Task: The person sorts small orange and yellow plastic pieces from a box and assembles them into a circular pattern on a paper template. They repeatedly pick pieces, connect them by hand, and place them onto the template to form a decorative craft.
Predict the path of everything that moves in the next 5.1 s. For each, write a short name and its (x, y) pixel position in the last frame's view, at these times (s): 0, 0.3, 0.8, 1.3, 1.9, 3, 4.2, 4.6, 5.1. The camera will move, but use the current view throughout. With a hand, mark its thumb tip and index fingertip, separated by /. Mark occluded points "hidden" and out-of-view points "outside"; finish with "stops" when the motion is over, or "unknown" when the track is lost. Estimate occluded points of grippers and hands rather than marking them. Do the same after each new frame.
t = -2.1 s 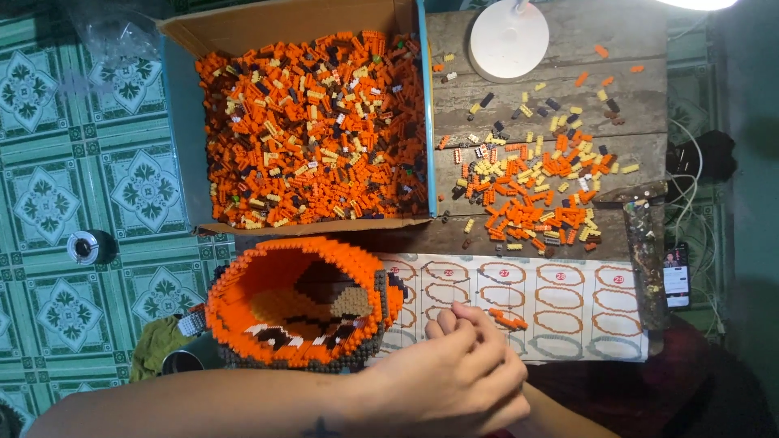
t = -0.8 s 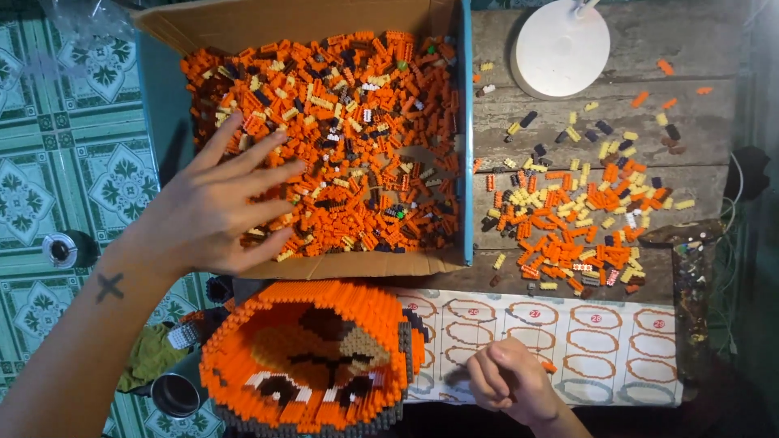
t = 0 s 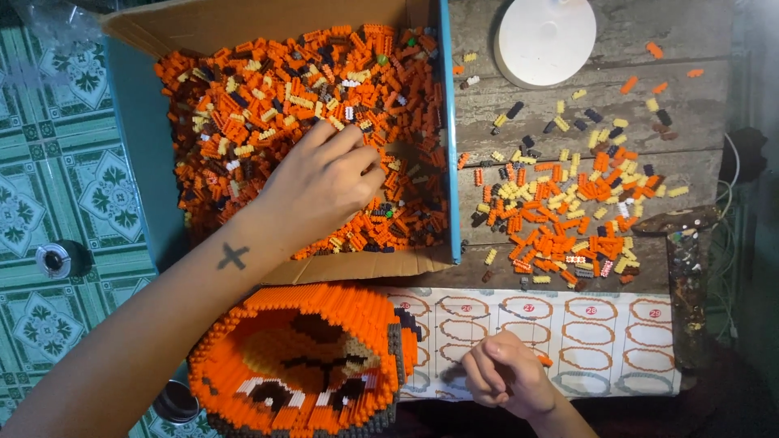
left hand: (367, 173)/(364, 173) (367, 174)/(376, 163) (377, 141)/(370, 153) (354, 160)/(379, 149) (356, 114)/(353, 117) (405, 126)/(404, 140) (411, 100)/(406, 128) (433, 175)/(415, 184) (416, 173)/(413, 176)

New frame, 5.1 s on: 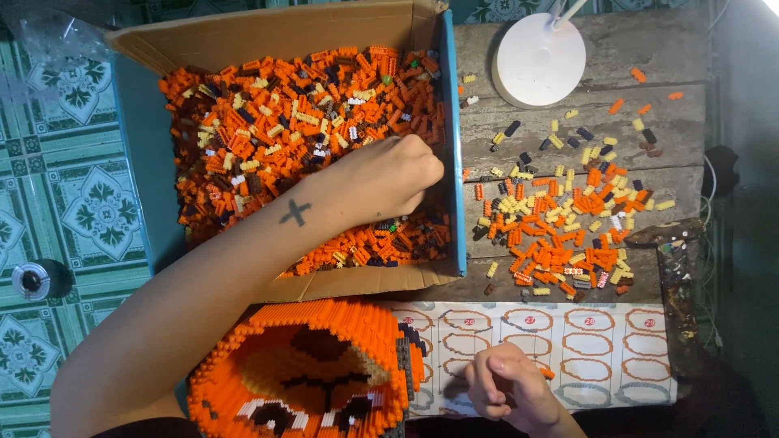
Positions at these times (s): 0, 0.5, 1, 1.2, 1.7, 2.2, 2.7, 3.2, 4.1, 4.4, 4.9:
short strip of joined orange bricks: (547, 372) (547, 372) (547, 372) (547, 372) (547, 372) (547, 372) (547, 372) (525, 370) (546, 374) stops
left hand: (408, 183)/(405, 187) (402, 166)/(406, 167) (375, 189)/(375, 186) (486, 316)/(470, 300) (527, 328)/(512, 316) (549, 260)/(546, 261) (549, 291)/(569, 278) (532, 384)/(544, 380) (541, 391)/(555, 378) (538, 391)/(552, 380) (547, 391)/(550, 377)
right hand: (491, 358)/(496, 395) (489, 358)/(494, 393) (499, 350)/(503, 381) (508, 331)/(503, 350) (539, 296)/(512, 280) (593, 266)/(594, 251) (611, 284)/(585, 281) (601, 277)/(577, 277) (631, 401)/(638, 388) (609, 398)/(619, 395) (581, 394)/(586, 388)

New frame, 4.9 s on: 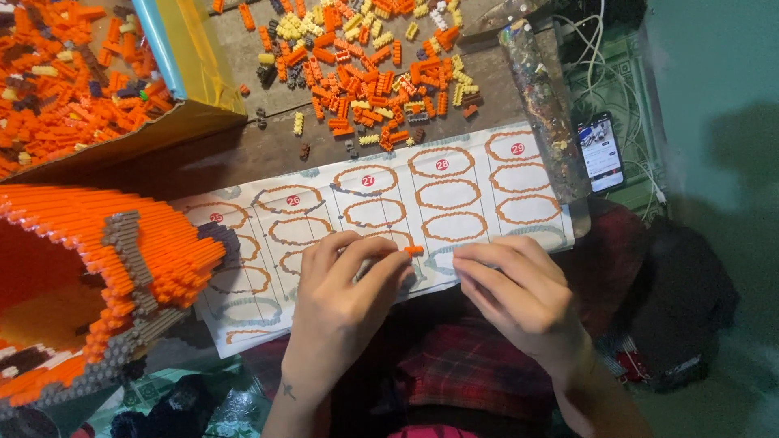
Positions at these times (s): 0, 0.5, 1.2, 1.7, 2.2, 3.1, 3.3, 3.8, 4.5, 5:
short strip of joined orange bricks: (409, 251) (427, 255) (431, 257) (435, 258) (436, 258) (434, 260) (432, 259) (416, 251) (418, 255) (415, 259)
tiny orange brick: hidden hidden hidden hidden hidden hidden (474, 249) hidden hidden (485, 190)
tiny orange brick: hidden hidden hidden hidden hidden hidden hidden hidden (456, 193) (463, 252)
left hand: (408, 274)/(405, 254) (417, 284)/(421, 261) (411, 286)/(424, 259) (411, 288)/(425, 256) (415, 289)/(429, 257) (414, 284)/(423, 261) (415, 286)/(422, 259) (406, 276)/(410, 253) (407, 279)/(410, 255) (404, 279)/(406, 236)
right hand: (462, 274)/(459, 261) (465, 275)/(462, 259) (465, 274)/(466, 266) (458, 275)/(463, 270) (451, 273)/(455, 269) (467, 276)/(468, 268) (478, 265)/(476, 255) (481, 196)/(475, 181) (463, 205)/(460, 189) (473, 270)/(468, 254)

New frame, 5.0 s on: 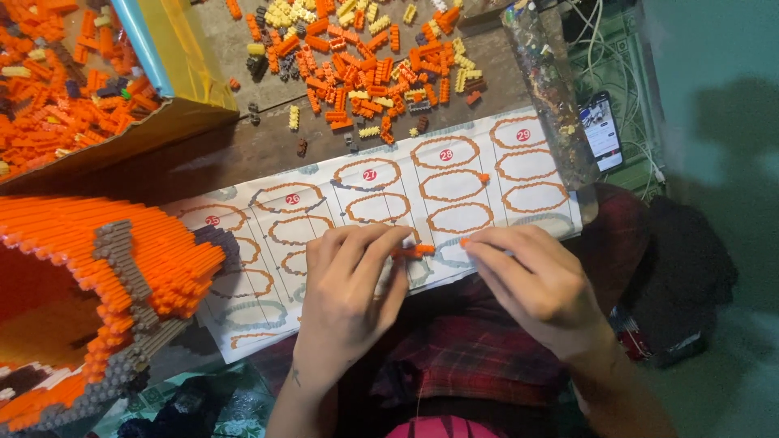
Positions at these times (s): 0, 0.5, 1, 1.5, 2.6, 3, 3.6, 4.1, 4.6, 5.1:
short strip of joined orange bricks: (415, 251) (425, 248) (424, 247) (424, 245) (433, 242) (432, 240) (432, 252) (424, 254) stops
tiny orange brick: (484, 179) (484, 179) (484, 179) (484, 177) (449, 246) (443, 243) (449, 255) hidden hidden hidden
tiny orange brick: (464, 242) (433, 253) (431, 248) (438, 249) hidden hidden hidden hidden hidden hidden
left hand: (403, 271)/(405, 228) (407, 276)/(418, 247) (408, 273)/(417, 245) (399, 271)/(409, 240) (424, 275)/(435, 247) (416, 264)/(397, 205) (405, 258)/(412, 237) (404, 256)/(408, 239) (406, 253)/(409, 244) (395, 244)/(403, 241)
right hand: (474, 260)/(469, 244) (442, 267)/(439, 259) (440, 269)/(435, 252) (494, 194)/(488, 172) (459, 256)/(459, 250) (453, 263)/(447, 245) (466, 275)/(459, 260) (443, 273)/(442, 262) (445, 261)/(446, 257) (442, 260)/(443, 255)

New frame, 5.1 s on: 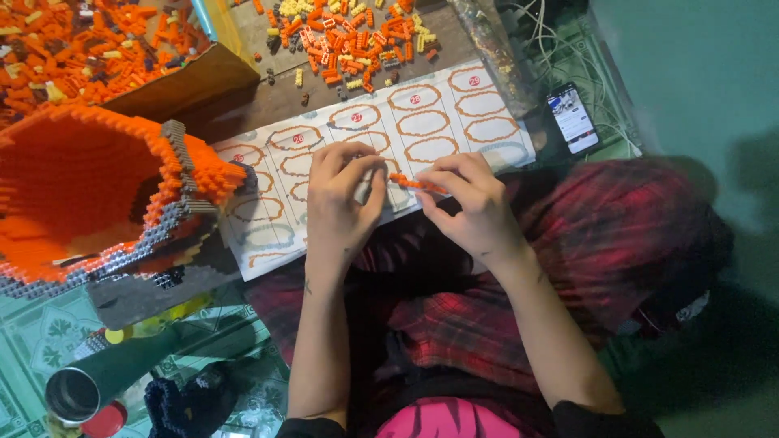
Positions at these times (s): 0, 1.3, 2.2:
short strip of joined orange bricks: (405, 181) (406, 173) (418, 162)
left hand: (381, 171)/(387, 166) (368, 100)/(358, 94) (392, 174)/(390, 168)
right hand: (422, 187)/(420, 176) (424, 187)/(416, 171) (438, 181)/(423, 158)

